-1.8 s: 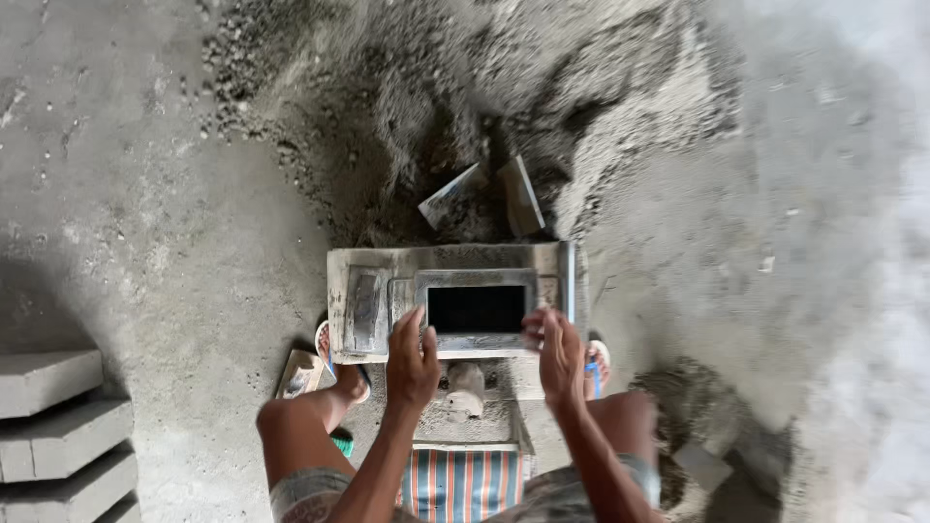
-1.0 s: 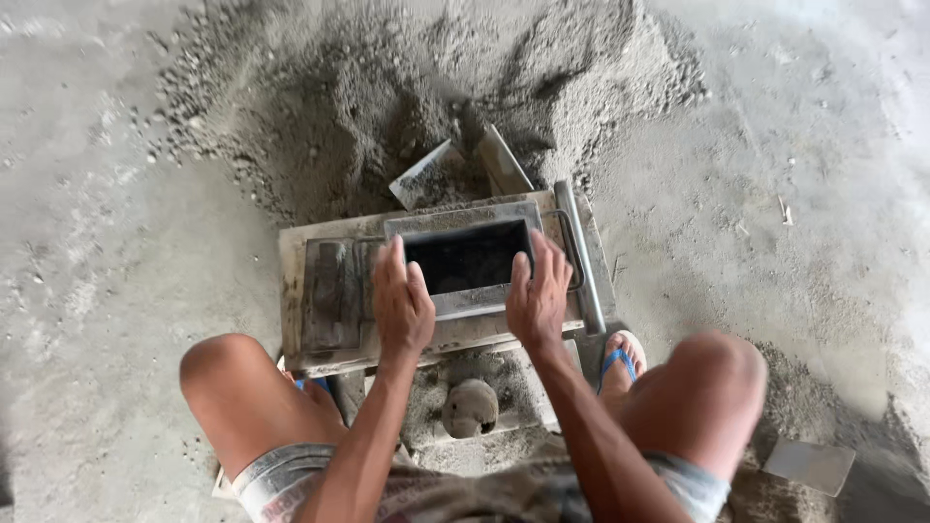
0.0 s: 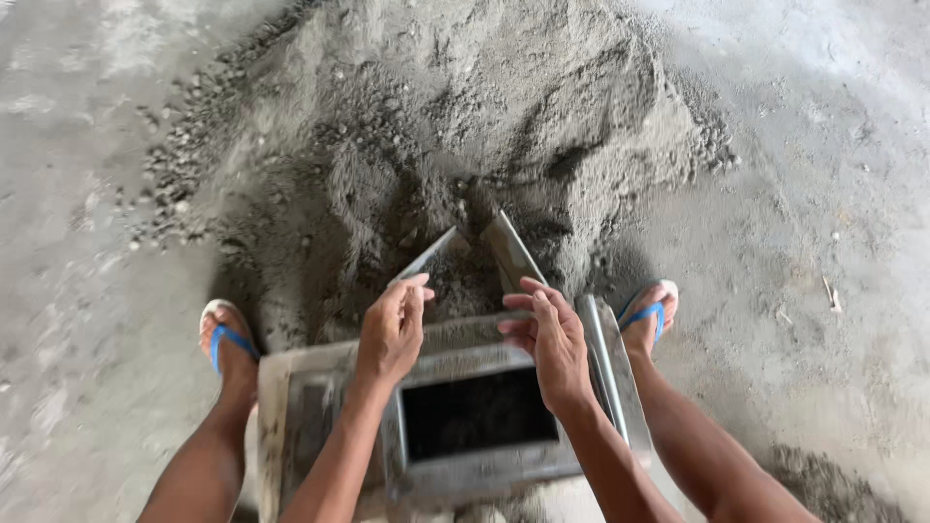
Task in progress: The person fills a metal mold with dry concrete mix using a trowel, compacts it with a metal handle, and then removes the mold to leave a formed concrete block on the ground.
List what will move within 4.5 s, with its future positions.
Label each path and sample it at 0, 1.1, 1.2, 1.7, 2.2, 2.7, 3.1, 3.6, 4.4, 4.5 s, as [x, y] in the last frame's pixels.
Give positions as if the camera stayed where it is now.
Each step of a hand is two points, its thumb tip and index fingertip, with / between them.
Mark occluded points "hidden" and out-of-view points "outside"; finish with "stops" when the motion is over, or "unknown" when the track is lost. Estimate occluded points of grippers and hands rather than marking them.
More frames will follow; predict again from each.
light metal scraper plate: [429, 259] [543, 164] [581, 141] [529, 149] [641, 211] [584, 198] [411, 194] [332, 265] [232, 397] [216, 400]
darker metal scraper plate: [513, 254] [639, 200] [657, 223] [558, 166] [633, 322] [597, 260] [509, 200] [410, 251] [338, 339] [320, 342]
left hand: [417, 303]/[430, 291] [524, 183]/[522, 181] [559, 156]/[557, 157] [513, 174]/[510, 174] [612, 231]/[613, 225] [561, 220]/[562, 220] [413, 228]/[407, 218] [332, 285]/[319, 273] [220, 399]/[224, 388] [202, 404]/[208, 391]
right hand: [543, 305]/[525, 294] [652, 201]/[645, 204] [668, 212]/[663, 221] [561, 187]/[555, 191] [650, 318]/[647, 322] [595, 259]/[592, 267] [515, 199]/[520, 209] [417, 241]/[424, 236] [338, 325]/[351, 314] [311, 325]/[333, 304]

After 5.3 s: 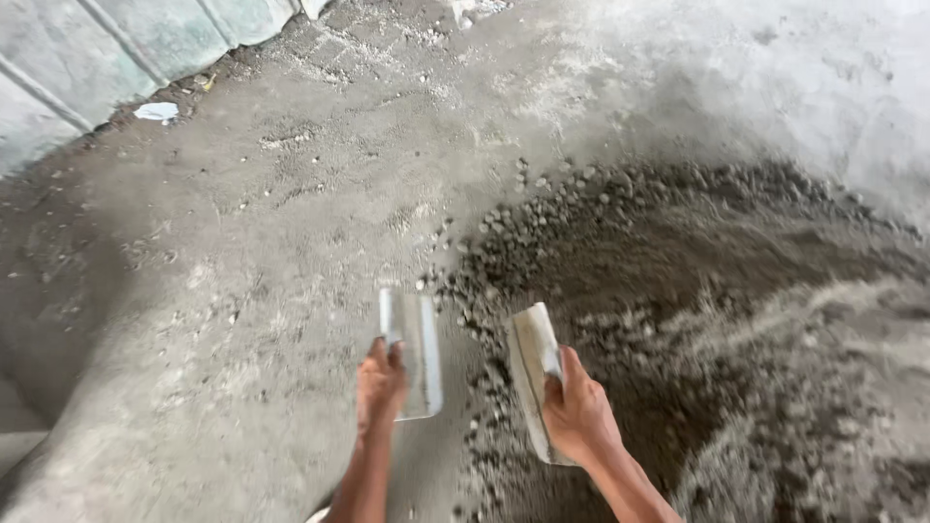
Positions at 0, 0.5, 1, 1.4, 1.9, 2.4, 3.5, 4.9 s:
light metal scraper plate: [413, 353] [494, 290] [667, 418] [416, 394] [623, 422] [356, 455] outside outside
darker metal scraper plate: [539, 382] [529, 281] [764, 443] [606, 367] [757, 474] [596, 435] outside outside
left hand: [396, 348]/[397, 352] [500, 316]/[503, 324] [650, 459]/[642, 457] [413, 394]/[398, 395] [617, 467]/[612, 450] [358, 463]/[342, 469] outside outside
right hand: [550, 387]/[562, 354] [565, 314]/[558, 313] [785, 494]/[774, 463] [648, 408]/[633, 392] outside/[787, 499] [630, 485]/[628, 456] outside outside

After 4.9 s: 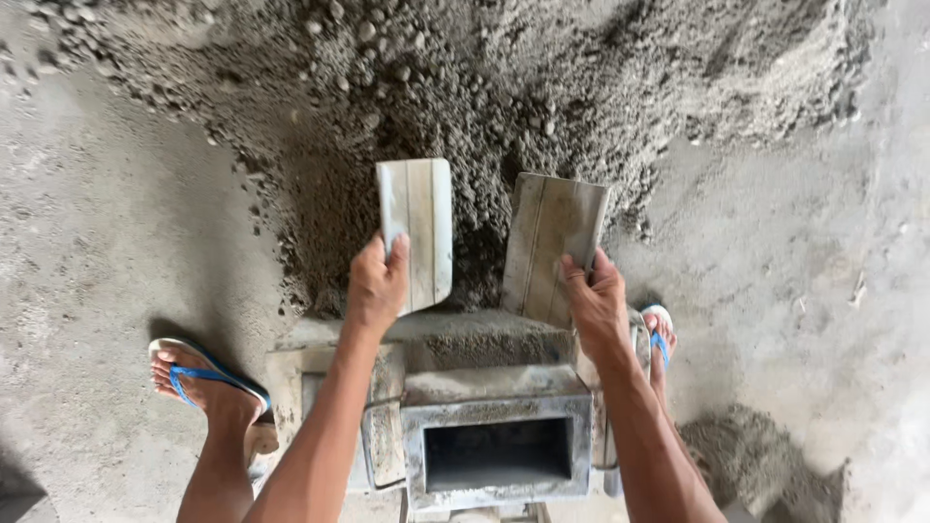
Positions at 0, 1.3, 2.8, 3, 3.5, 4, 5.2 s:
light metal scraper plate: [416, 232] [448, 513] outside outside [508, 486] [491, 484] [427, 347]
darker metal scraper plate: [554, 248] [600, 522] outside outside outside outside [571, 488]
left hand: [412, 249]/[408, 275] outside/[409, 477] outside/[442, 522] outside [488, 517]/[484, 496] [476, 516]/[474, 496] [407, 372]/[403, 340]
right hand: [565, 262]/[559, 255] outside/[654, 513] outside/[549, 520] outside outside/[548, 521] outside/[528, 522] [596, 508]/[604, 467]

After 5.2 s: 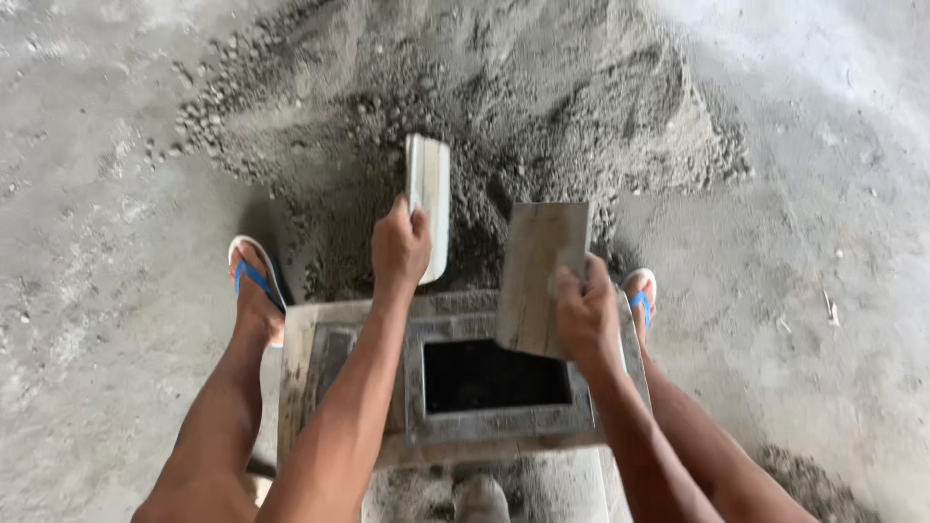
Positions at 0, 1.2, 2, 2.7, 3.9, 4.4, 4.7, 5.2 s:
light metal scraper plate: [429, 203] [426, 216] [434, 234] [481, 284] [460, 334] [509, 355] [453, 291] [452, 337]
darker metal scraper plate: [543, 279] [508, 216] [572, 227] [542, 311] [529, 338] [499, 395] [542, 320] [547, 337]
left hand: [414, 213]/[411, 208] [424, 250]/[427, 249] [434, 275]/[434, 260] [464, 311]/[460, 296] [462, 398]/[450, 374] [474, 375]/[508, 359] [437, 349]/[437, 321] [466, 400]/[443, 369]
right hand: [563, 278]/[567, 261] [512, 237]/[507, 249] [572, 267]/[562, 264] [586, 339]/[559, 338] [570, 393]/[548, 345] [551, 394]/[533, 394] [584, 351]/[561, 335] [582, 389]/[566, 355]

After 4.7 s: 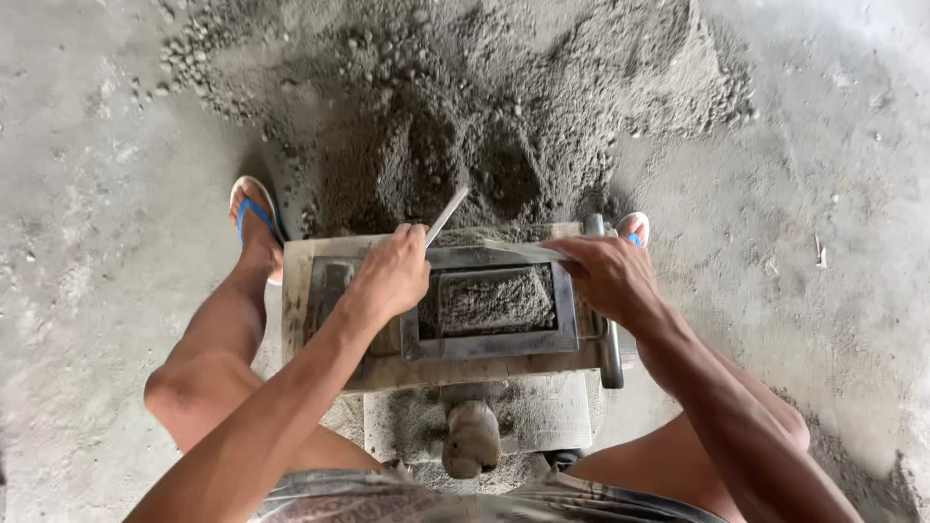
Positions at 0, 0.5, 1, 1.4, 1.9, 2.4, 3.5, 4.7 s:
light metal scraper plate: [440, 222] [439, 265] [497, 277] [404, 231] [406, 185] [461, 191] [438, 205] [438, 205]
darker metal scraper plate: [526, 250] [530, 265] [505, 387] [604, 266] [576, 187] [499, 190] [514, 200] [514, 200]
wooden press block with handle: hidden hidden hidden hidden hidden hidden [171, 501] [281, 292]
left hand: [427, 280]/[427, 256] [453, 327]/[432, 301] [459, 294]/[490, 276] [391, 289]/[414, 251] [402, 197]/[397, 188] [446, 214]/[444, 203] [222, 462]/[197, 454] [312, 296]/[296, 265]
right hand: [566, 280]/[545, 265] [563, 314]/[549, 285] [548, 357]/[528, 365] [618, 297]/[616, 315] [573, 200]/[585, 211] [517, 210]/[496, 176] [153, 475]/[153, 460] [419, 256]/[420, 254]

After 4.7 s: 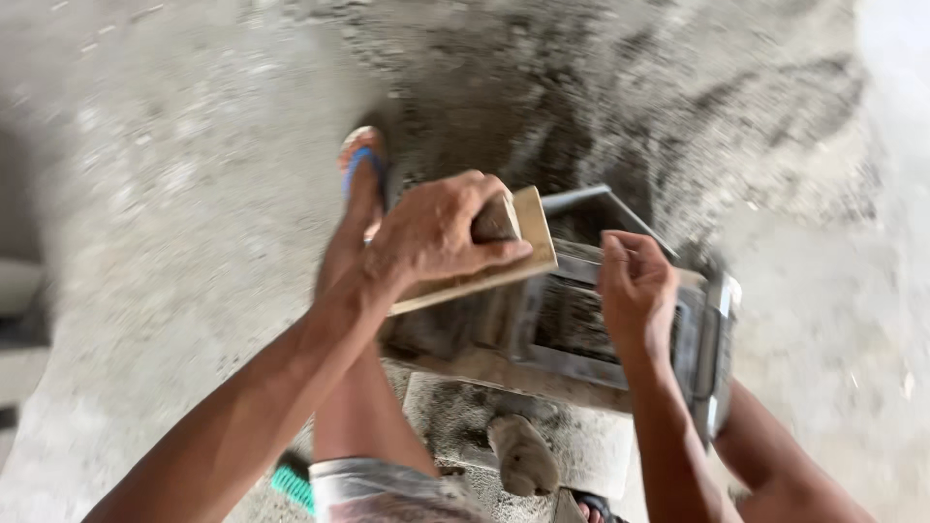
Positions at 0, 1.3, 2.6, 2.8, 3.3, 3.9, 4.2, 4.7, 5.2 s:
metal pipe: [715, 349] [863, 361] [714, 409] [693, 412] [699, 401] [709, 398] [684, 403] [715, 386] [677, 421]
wooden press block with handle: [477, 247] [640, 315] [614, 328] [612, 324] [621, 311] [606, 330] [614, 314] [615, 323] [611, 325]
left hand: [517, 261]/[493, 223] [672, 366]/[675, 320] [576, 363]/[593, 280] [574, 363]/[588, 280] [572, 362]/[590, 282] [568, 365]/[582, 285] [570, 363]/[583, 285] stops
right hand: [611, 252]/[602, 250] [860, 332]/[818, 356] [713, 355]/[683, 383] [695, 370]/[671, 389] [697, 363]/[666, 384] [692, 359]/[680, 386] [682, 360]/[651, 382] [714, 366]/[681, 378] [678, 365]/[652, 388]

